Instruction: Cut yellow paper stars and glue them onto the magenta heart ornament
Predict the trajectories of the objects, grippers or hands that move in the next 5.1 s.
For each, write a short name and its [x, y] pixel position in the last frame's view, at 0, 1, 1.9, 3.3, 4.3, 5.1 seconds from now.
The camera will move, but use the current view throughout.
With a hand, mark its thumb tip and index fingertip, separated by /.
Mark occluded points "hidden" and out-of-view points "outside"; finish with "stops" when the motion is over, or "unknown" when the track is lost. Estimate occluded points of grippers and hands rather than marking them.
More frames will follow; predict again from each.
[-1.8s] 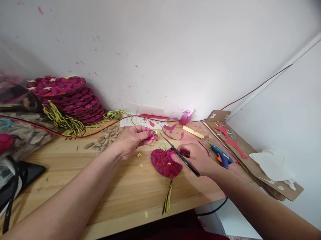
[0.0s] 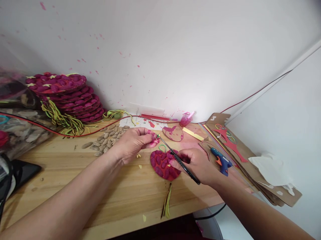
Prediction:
black-handled scissors: [176, 157] [177, 158] [171, 157] [172, 138] [175, 142] [187, 159]
small yellow paper star: [157, 137] [158, 137] [155, 139] [161, 149] [157, 143] [159, 150]
small green star template: [157, 136] [157, 137] [154, 139] [161, 148] [157, 143] [159, 149]
left hand: [159, 136]/[154, 136] [159, 137]/[155, 137] [156, 139]/[152, 138] [163, 147]/[161, 146] [162, 144]/[158, 143] [163, 152]/[157, 148]
right hand: [170, 164]/[180, 167] [171, 165]/[180, 168] [165, 161]/[175, 164] [162, 150]/[166, 148] [167, 152]/[177, 155] [183, 167]/[199, 163]

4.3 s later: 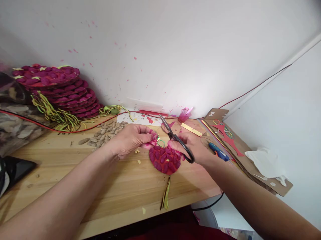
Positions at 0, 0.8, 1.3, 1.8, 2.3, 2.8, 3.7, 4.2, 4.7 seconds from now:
black-handled scissors: [174, 137] [186, 153] [183, 150] [184, 150] [181, 149] [180, 148] [170, 148] [166, 147] [167, 146]
small yellow paper star: [156, 138] [158, 145] [157, 145] [157, 146] [155, 143] [154, 142] [147, 140] stops
small green star template: [155, 138] [158, 144] [157, 144] [157, 145] [155, 142] [154, 141] [147, 139] stops
left hand: [161, 139]/[157, 138] [162, 147]/[155, 143] [159, 146]/[155, 143] [159, 149]/[155, 144] [157, 146]/[153, 141] [156, 146]/[152, 141] [150, 141]/[147, 140] [146, 138]/[144, 139] [147, 138]/[145, 137]
right hand: [166, 147]/[176, 150] [182, 161]/[197, 157] [182, 159]/[198, 155] [185, 155]/[196, 156] [178, 158]/[195, 155] [181, 154]/[195, 154] [167, 155]/[183, 154] [165, 151]/[177, 153] [165, 150]/[179, 151]

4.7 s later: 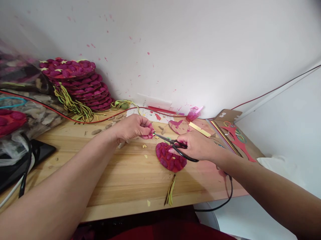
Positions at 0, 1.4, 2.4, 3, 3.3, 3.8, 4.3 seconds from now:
right hand: [173, 147]/[186, 150] [176, 148]/[189, 150] [174, 150]/[189, 152] [174, 151]/[189, 153] [174, 151]/[188, 152] [170, 147]/[180, 150] [172, 146]/[178, 148]

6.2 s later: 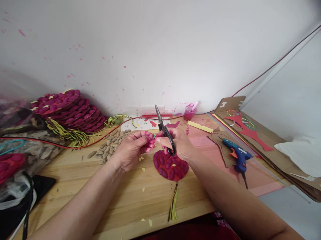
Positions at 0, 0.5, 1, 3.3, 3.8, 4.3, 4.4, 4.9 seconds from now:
small yellow paper star: [154, 137] [156, 137] [157, 137] [162, 129] stops
right hand: [155, 141]/[156, 136] [155, 142]/[158, 138] [155, 140]/[160, 139] [160, 131]/[162, 131] stops

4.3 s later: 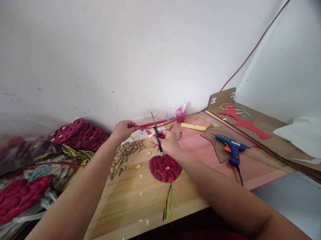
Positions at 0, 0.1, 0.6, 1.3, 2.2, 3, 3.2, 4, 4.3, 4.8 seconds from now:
black-handled scissors: [156, 132] [156, 132] [156, 133] [156, 134] [153, 136] [150, 138] [150, 140] [152, 135] stops
small yellow paper star: [150, 136] [150, 136] [150, 137] [149, 138] [144, 142] [142, 147] [143, 149] [142, 145] stops
left hand: [137, 123]/[136, 121] [139, 127]/[138, 126] [142, 129]/[143, 129] [139, 133]/[141, 133] [140, 140]/[142, 144] [142, 146]/[141, 149] stops
right hand: [152, 138]/[154, 138] [151, 139]/[154, 139] [150, 139]/[153, 140] [150, 140]/[153, 141] [144, 145]/[149, 143] [144, 149]/[147, 146] [144, 150]/[146, 146] [145, 145]/[148, 143] [144, 146]/[147, 144] [144, 147]/[148, 144]

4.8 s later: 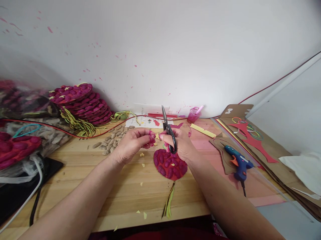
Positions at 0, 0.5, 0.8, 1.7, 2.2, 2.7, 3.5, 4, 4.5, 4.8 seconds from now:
black-handled scissors: [168, 129] [167, 129] [166, 129] [166, 130] [166, 130] [165, 131] [163, 136] [155, 144] stops
small yellow paper star: [157, 136] [156, 137] [155, 135] [155, 138] [155, 138] [155, 141] [134, 120] [138, 118] stops
left hand: [157, 136]/[155, 138] [157, 138]/[155, 138] [155, 135]/[152, 136] [154, 139]/[152, 140] [153, 134]/[154, 138] [156, 139]/[153, 142] [141, 120]/[139, 124] [138, 118]/[136, 121] stops
right hand: [158, 138]/[161, 135] [158, 138]/[160, 137] [157, 136]/[159, 137] [157, 140]/[158, 139] [157, 140]/[159, 138] [156, 141]/[159, 139] [155, 140]/[161, 147] [147, 150]/[163, 153] [147, 149]/[159, 154] [147, 148]/[157, 153]

